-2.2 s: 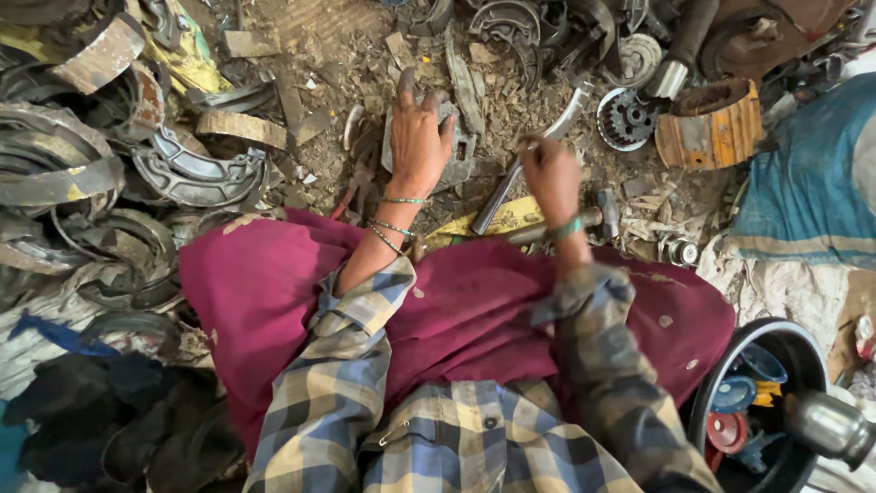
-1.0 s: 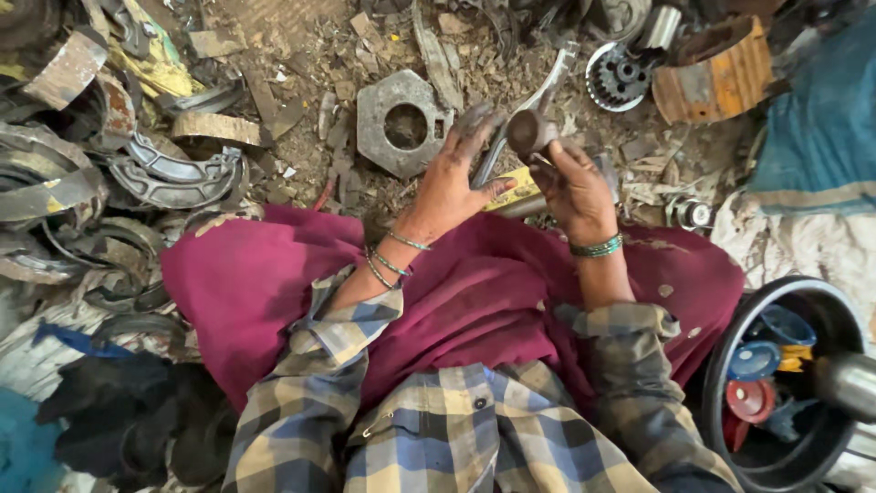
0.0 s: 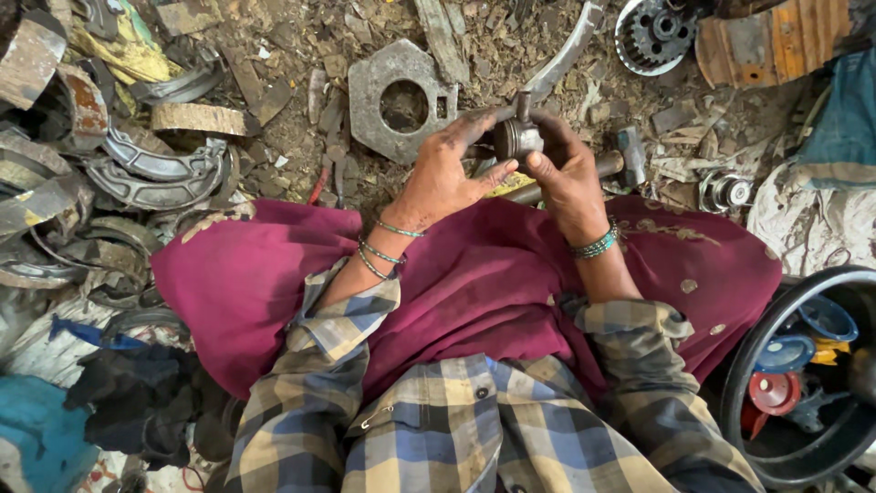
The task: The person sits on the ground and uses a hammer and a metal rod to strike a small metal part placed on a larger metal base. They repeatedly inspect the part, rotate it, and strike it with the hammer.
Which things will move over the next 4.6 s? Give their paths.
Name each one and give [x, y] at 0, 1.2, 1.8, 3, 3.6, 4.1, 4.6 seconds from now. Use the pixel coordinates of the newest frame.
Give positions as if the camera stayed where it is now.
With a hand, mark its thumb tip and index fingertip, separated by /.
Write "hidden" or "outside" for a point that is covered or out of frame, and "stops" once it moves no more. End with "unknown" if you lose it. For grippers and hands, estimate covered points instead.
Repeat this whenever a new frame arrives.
small metal piston with protruding pin: [517, 140] [514, 149] [518, 156] [522, 147] [515, 132] [523, 135] [491, 160]
left hand: [515, 166]/[506, 108] [500, 164]/[503, 125] [493, 163]/[506, 140] [505, 139]/[499, 121] [484, 133]/[493, 121] [502, 155]/[502, 129] [487, 136]/[483, 125]
right hand: [530, 155]/[528, 114] [521, 158]/[522, 124] [539, 145]/[520, 132] [547, 123]/[525, 122] [508, 157]/[518, 107] [523, 148]/[511, 122] [479, 186]/[494, 137]

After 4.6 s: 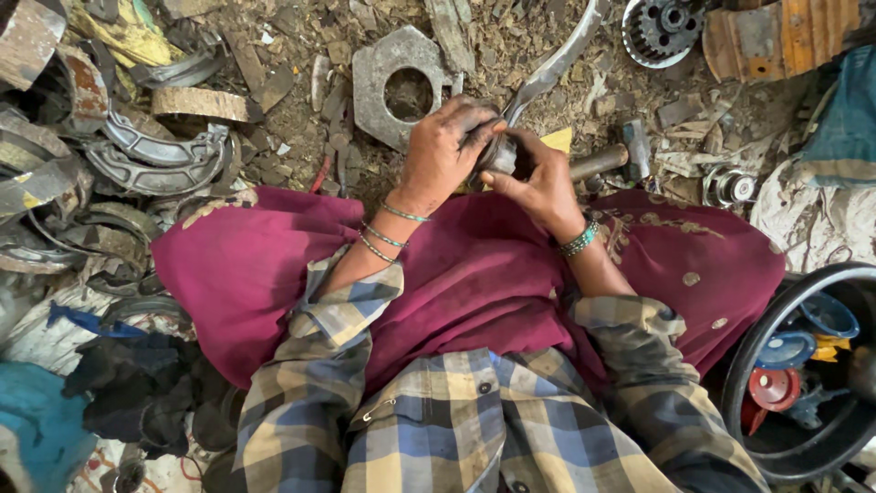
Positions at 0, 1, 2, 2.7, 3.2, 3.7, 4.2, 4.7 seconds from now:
small metal piston with protruding pin: [498, 153] [523, 127] [516, 149] [513, 149] [503, 146] [506, 140] [508, 137] [517, 131]
right hand: [486, 179]/[500, 132] [503, 148]/[536, 100] [546, 142]/[521, 150] [530, 152]/[511, 126] [497, 171]/[519, 116] [500, 165]/[519, 115] [497, 162]/[527, 113] [506, 158]/[542, 116]

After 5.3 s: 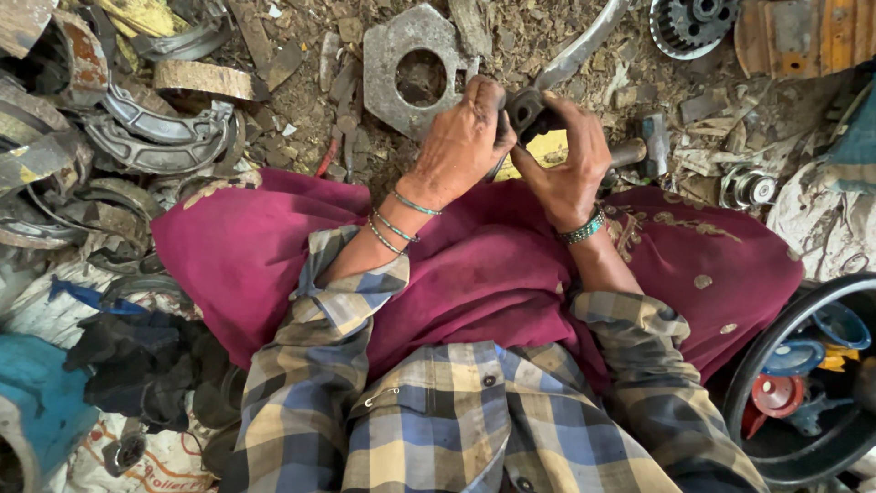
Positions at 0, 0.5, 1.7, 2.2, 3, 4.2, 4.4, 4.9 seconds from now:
small metal piston with protruding pin: [527, 112] [521, 115] [543, 132] [536, 134] [541, 132] [537, 126] stops
left hand: [508, 119]/[496, 94] [501, 123]/[499, 97] [519, 129]/[529, 99] [515, 131]/[498, 114] [527, 143]/[505, 121] [532, 154]/[516, 111] [535, 156]/[519, 107] [521, 151]/[516, 105]
right hand: [518, 145]/[551, 98] [512, 144]/[544, 96] [571, 122]/[545, 98] [571, 117]/[535, 108] [572, 109]/[547, 122] [568, 105]/[546, 113] [566, 106]/[542, 117] [559, 103]/[535, 121]

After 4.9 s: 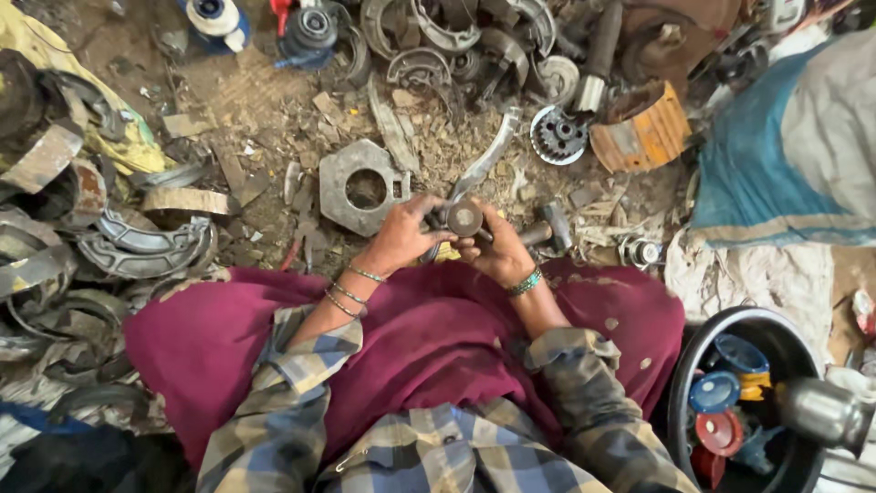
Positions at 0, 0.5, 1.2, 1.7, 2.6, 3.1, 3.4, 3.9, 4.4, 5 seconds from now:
small metal piston with protruding pin: [464, 218] [456, 232] [458, 227] [452, 228] [465, 211] [465, 214] [464, 218] [466, 209] [449, 214] [439, 224]
thin metal piston ring: hidden hidden hidden hidden hidden [450, 213] [449, 211] hidden hidden [412, 197]
left hand: [455, 237]/[445, 203] [448, 248]/[469, 229] [448, 225]/[458, 209] [443, 214]/[444, 208] [444, 225]/[451, 207] [440, 221]/[446, 206] [431, 217]/[440, 203] [445, 224]/[448, 208] [439, 209]/[437, 197] [402, 185]/[395, 187]
right hand: [479, 200]/[464, 215] [478, 211]/[456, 227] [479, 217]/[458, 217] [474, 221]/[452, 222] [459, 217]/[461, 200] [452, 223]/[462, 199] [447, 227]/[461, 201] [460, 217]/[455, 199] [439, 236]/[462, 184] [442, 244]/[414, 230]

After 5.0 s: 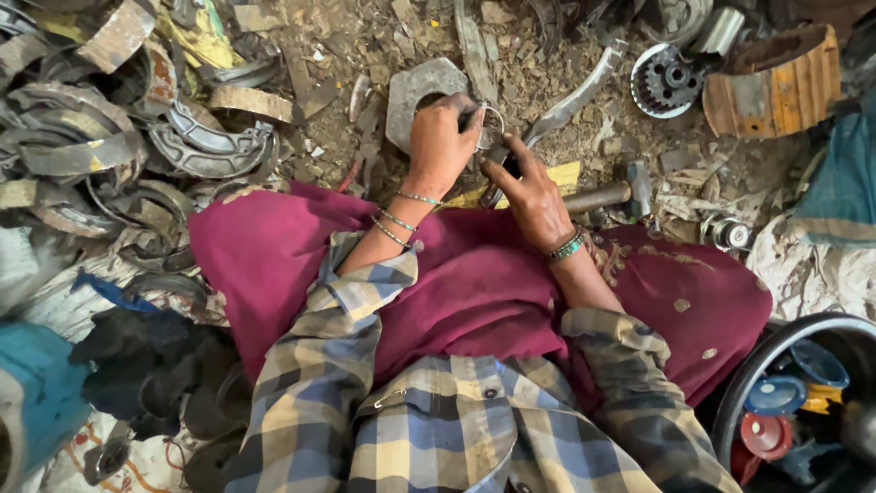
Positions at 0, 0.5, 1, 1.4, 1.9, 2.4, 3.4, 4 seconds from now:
small metal piston with protruding pin: [512, 162] [517, 152] [536, 150] [532, 141] [530, 160] [530, 158] [534, 161] [527, 154]
left hand: [478, 112]/[470, 113] [464, 112]/[450, 111] outside [509, 174]/[525, 110] [522, 186]/[533, 132] [527, 173]/[528, 136] [517, 181]/[545, 128] [526, 168]/[519, 127]
right hand: [510, 185]/[484, 164] [513, 176]/[506, 151] [513, 161]/[538, 122] [532, 162]/[540, 125] [564, 162]/[548, 178] [555, 161]/[529, 147] [564, 160]/[534, 149] [568, 154]/[539, 151]

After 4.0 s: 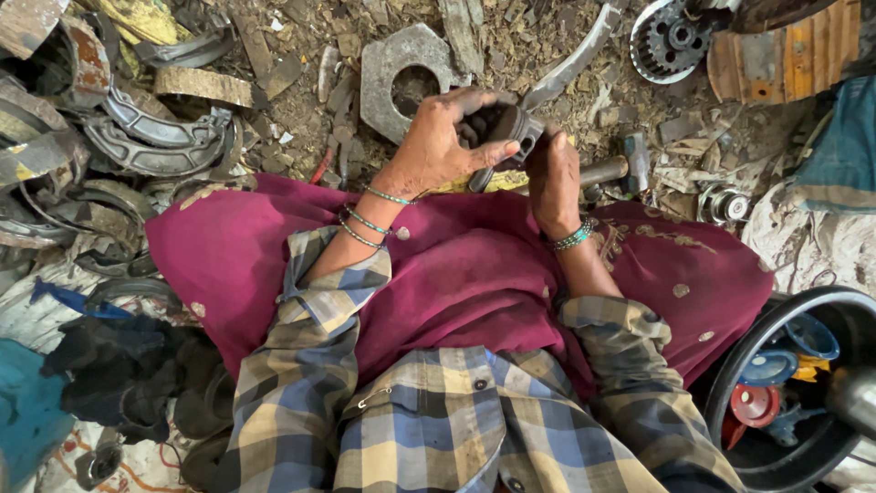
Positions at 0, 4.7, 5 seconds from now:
small metal piston with protruding pin: [516, 133] [434, 152] [449, 142]
right hand: [560, 130]/[529, 125] [447, 160]/[453, 132] [448, 161]/[456, 131]

